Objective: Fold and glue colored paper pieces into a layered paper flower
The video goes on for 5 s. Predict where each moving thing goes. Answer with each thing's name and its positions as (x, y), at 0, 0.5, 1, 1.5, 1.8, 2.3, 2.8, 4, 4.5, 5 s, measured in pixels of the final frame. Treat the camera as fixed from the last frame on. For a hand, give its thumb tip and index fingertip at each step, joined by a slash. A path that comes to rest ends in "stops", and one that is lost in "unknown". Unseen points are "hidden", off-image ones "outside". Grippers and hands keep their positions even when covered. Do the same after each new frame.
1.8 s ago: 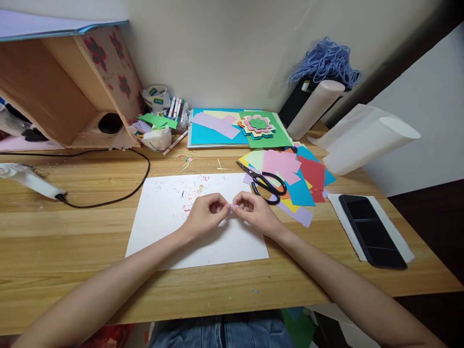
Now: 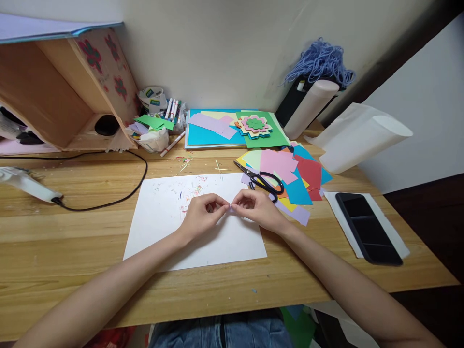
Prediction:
small folded lilac paper piece: (231, 208) (231, 209) (231, 209) (231, 209) (232, 207) (232, 208) (234, 214) stops
right hand: (232, 207)/(234, 208) (231, 208)/(234, 210) (230, 209)/(234, 210) (230, 208)/(234, 209) (232, 202)/(234, 205) (234, 200)/(234, 206) (236, 211)/(234, 213) (236, 215)/(236, 217) stops

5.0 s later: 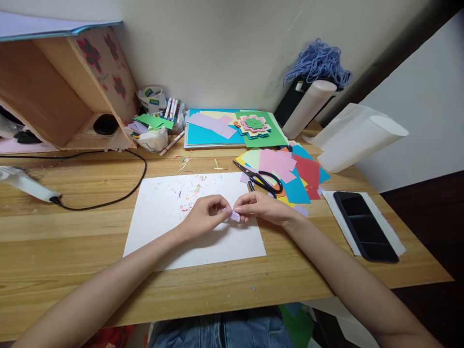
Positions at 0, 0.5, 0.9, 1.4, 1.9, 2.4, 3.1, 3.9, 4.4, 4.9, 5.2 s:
small folded lilac paper piece: (235, 216) (234, 217) (235, 217) (232, 212) (230, 210) (230, 210) (231, 207) (228, 209) stops
right hand: (237, 212)/(235, 215) (237, 212)/(235, 216) (236, 212)/(235, 216) (233, 210)/(235, 213) (231, 209)/(234, 210) (231, 208)/(233, 209) (231, 203)/(235, 205) (232, 206)/(233, 208) stops

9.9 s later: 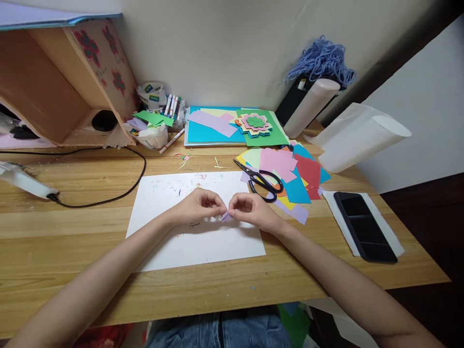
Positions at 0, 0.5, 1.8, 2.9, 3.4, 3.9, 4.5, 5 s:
small folded lilac paper piece: (226, 216) (226, 216) (225, 216) (227, 209) (227, 207) (230, 201) (232, 208) (229, 207)
left hand: (226, 210)/(226, 216) (226, 211)/(225, 217) (225, 211)/(226, 216) (229, 210)/(224, 213) (226, 208)/(219, 211) (229, 201)/(228, 207) (234, 201)/(234, 209) (231, 198)/(232, 207)
right hand: (229, 213)/(230, 214) (229, 213)/(230, 214) (228, 214)/(230, 213) (228, 209)/(231, 208) (229, 202)/(228, 204) (232, 197)/(233, 200) (237, 201)/(233, 201) (239, 207)/(229, 205)

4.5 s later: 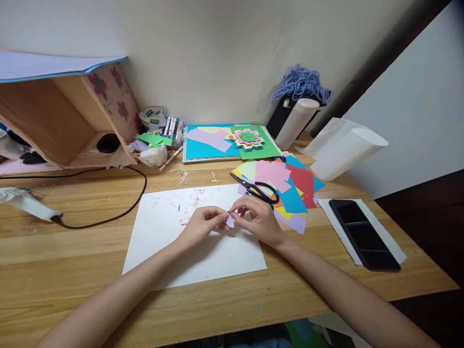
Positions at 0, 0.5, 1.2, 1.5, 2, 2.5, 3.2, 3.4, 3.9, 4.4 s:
small folded lilac paper piece: (230, 221) (227, 221) (228, 221) (229, 217) (230, 225) (229, 224) (226, 225) (227, 225) (228, 213) (227, 212)
right hand: (234, 214)/(230, 215) (236, 220)/(227, 219) (233, 214)/(235, 217) (233, 213)/(235, 217) (230, 217)/(232, 220) (230, 215)/(234, 220) (227, 220)/(232, 224) (229, 220)/(232, 223) (228, 217)/(232, 219) (232, 211)/(233, 211)

